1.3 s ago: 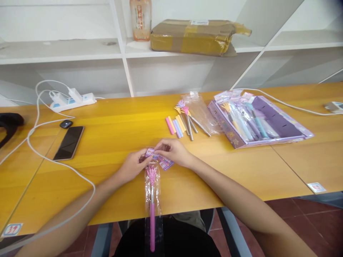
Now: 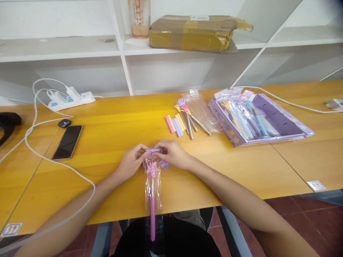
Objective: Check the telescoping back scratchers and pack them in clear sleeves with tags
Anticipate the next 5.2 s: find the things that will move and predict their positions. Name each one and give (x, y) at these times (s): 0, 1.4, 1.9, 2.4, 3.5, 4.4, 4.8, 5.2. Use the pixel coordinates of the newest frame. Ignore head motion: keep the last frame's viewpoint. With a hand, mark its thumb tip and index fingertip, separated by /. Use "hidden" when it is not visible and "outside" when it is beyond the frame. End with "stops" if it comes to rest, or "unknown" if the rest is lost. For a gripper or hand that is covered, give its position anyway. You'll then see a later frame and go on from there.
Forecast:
pink back scratcher in clear sleeve: (153, 196) hidden (244, 120) stops
telescoping scratcher rod with pink claw: (188, 120) (188, 120) (188, 120) (188, 120) (166, 121) (156, 137) (183, 126) (179, 129)
pink handle grip: (169, 124) (169, 124) (169, 124) (169, 124) (168, 126) (138, 146) (144, 146) (146, 149)
left hand: (150, 152)/(148, 153) (135, 140)/(139, 141) (137, 140)/(140, 141) (137, 141)/(141, 143) (139, 142)/(142, 144) (141, 143)/(143, 149) (145, 148)/(149, 148) (147, 150)/(149, 154)
right hand: (152, 154)/(154, 153) (203, 119)/(195, 118) unknown

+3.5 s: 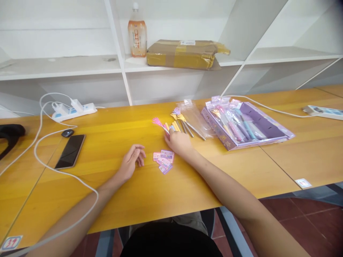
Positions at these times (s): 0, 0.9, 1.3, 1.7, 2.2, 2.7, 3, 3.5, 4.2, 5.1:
telescoping scratcher rod with pink claw: (165, 128) (156, 143) (180, 133) (177, 135) (176, 137) (170, 143) (168, 144) (164, 149) (162, 151) (156, 142)
pink handle grip: (167, 133) (139, 153) (145, 153) (147, 155) (148, 156) (147, 157) (146, 158) (147, 159) (147, 159) (144, 153)
left hand: (140, 149)/(143, 150) (143, 149)/(144, 155) (146, 154)/(150, 155) (148, 156)/(150, 160) (149, 157)/(151, 161) (149, 158)/(150, 163) (151, 159)/(152, 158) (151, 159)/(152, 162) (151, 159)/(151, 164) (147, 153)/(149, 154)
right hand: (166, 135)/(171, 134) (155, 150)/(156, 159) (170, 130)/(167, 138) (170, 131)/(165, 141) (168, 134)/(164, 143) (158, 146)/(150, 153) (179, 126)/(167, 137) (171, 133)/(159, 143) (166, 139)/(154, 149) (159, 145)/(156, 130)

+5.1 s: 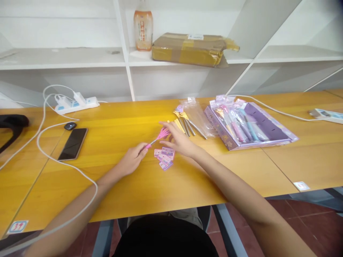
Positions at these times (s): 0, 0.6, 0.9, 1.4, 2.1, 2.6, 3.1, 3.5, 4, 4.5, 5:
telescoping scratcher rod with pink claw: (158, 138) (162, 160) (164, 166) (175, 168) (176, 171) (173, 170) (161, 183) (163, 183) (168, 177) (178, 177) (178, 180)
pink handle grip: (145, 148) (129, 159) (119, 165) (104, 175) hidden hidden (136, 186) (136, 186) (120, 186) (105, 182) (108, 186)
left hand: (149, 148)/(150, 149) (155, 163)/(153, 163) (154, 169)/(150, 168) (109, 175)/(109, 176) (108, 179)/(106, 181) (130, 180)/(129, 182) (151, 186)/(151, 186) (150, 186)/(152, 186) (132, 185)/(134, 186) (110, 183)/(109, 186) (110, 186)/(107, 191)
right hand: (160, 142)/(158, 126) (168, 162)/(163, 156) (173, 167)/(168, 163) (239, 162)/(231, 161) (236, 166)/(234, 165) (208, 169)/(204, 166) (169, 184)/(165, 181) (169, 185)/(165, 180) (198, 176)/(193, 177) (242, 174)/(241, 174) (245, 174)/(242, 172)

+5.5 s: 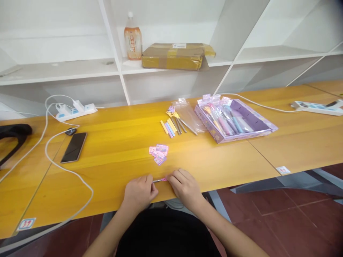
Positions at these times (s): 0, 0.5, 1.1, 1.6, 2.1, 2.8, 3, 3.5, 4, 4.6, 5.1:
telescoping scratcher rod with pink claw: (162, 179) (162, 181) (161, 178) (166, 173) (166, 172) (170, 175) (164, 181) (155, 161) (145, 137) stops
pink handle grip: hidden hidden hidden (103, 185) (102, 185) (121, 176) (127, 173) (142, 166) (139, 149) (138, 148) (137, 153)
clear plastic sleeve: hidden hidden hidden hidden hidden hidden hidden (190, 114) (189, 114) (192, 103) (145, 136)
left hand: (151, 184)/(150, 186) (151, 184)/(149, 185) (150, 182)/(148, 184) (103, 185)/(101, 189) (104, 185)/(101, 190) (131, 186)/(128, 193) (147, 186)/(143, 191) (147, 164)/(144, 171) (142, 148)/(143, 149) (141, 147)/(139, 144) (144, 152)/(146, 152)
right hand: (167, 179)/(166, 183) (169, 177)/(168, 182) (170, 176)/(169, 179) (225, 161)/(224, 162) (222, 160)/(221, 160) (204, 165)/(200, 165) (180, 180)/(177, 180) (181, 139)/(182, 138) (196, 121)/(197, 118) (195, 113)/(196, 114) (152, 147)/(155, 146)

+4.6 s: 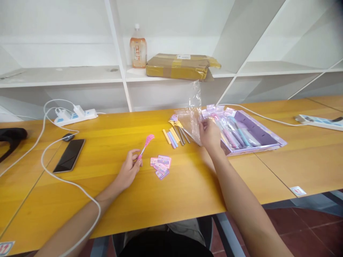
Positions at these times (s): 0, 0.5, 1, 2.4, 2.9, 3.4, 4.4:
telescoping scratcher rod with pink claw: (145, 146) (145, 145) (157, 156) (149, 158) (129, 150) stops
pink handle grip: (138, 159) (137, 165) (143, 172) (162, 165) (147, 157) (146, 156) (143, 166)
clear plastic sleeve: (196, 113) (147, 146) (149, 146) (124, 141) (109, 141) (108, 141) (128, 152)
left hand: (141, 158)/(140, 154) (146, 164)/(147, 163) (154, 178)/(151, 181) (139, 156)/(140, 154) (117, 146)/(117, 147) (116, 145)/(119, 147) (150, 168)/(150, 170)
right hand: (200, 123)/(200, 124) (154, 160)/(157, 157) (150, 164)/(152, 164) (151, 161)/(157, 170) (158, 163)/(151, 158) (159, 162)/(153, 157) (152, 168)/(149, 159)

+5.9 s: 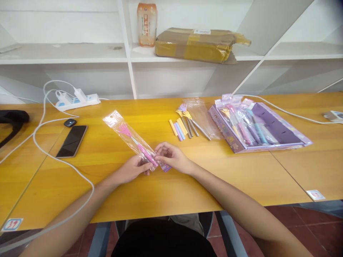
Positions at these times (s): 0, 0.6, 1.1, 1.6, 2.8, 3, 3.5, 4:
telescoping scratcher rod with pink claw: (133, 139) (138, 138) (143, 137) (145, 162) (155, 189) (156, 188) (156, 191) (156, 192)
pink handle grip: (148, 157) (150, 158) (152, 162) (153, 190) (158, 225) (158, 225) (158, 228) (157, 228)
clear plastic sleeve: (132, 139) (137, 140) (142, 141) (147, 171) (156, 200) (156, 200) (157, 203) (157, 203)
purple paper tag: hidden hidden hidden (170, 152) (153, 153) (153, 150) (153, 150) (153, 155)
left hand: (154, 164)/(154, 165) (154, 164)/(156, 157) (154, 167)/(156, 167) (136, 144)/(136, 144) (151, 155)/(154, 158) (154, 161)/(154, 164) (155, 164)/(152, 166) (155, 165)/(157, 162)
right hand: (155, 159)/(156, 152) (154, 161)/(156, 161) (157, 164)/(158, 164) (160, 196)/(162, 195) (157, 155)/(159, 152) (157, 151)/(160, 150) (159, 152)/(158, 150) (160, 154)/(155, 153)

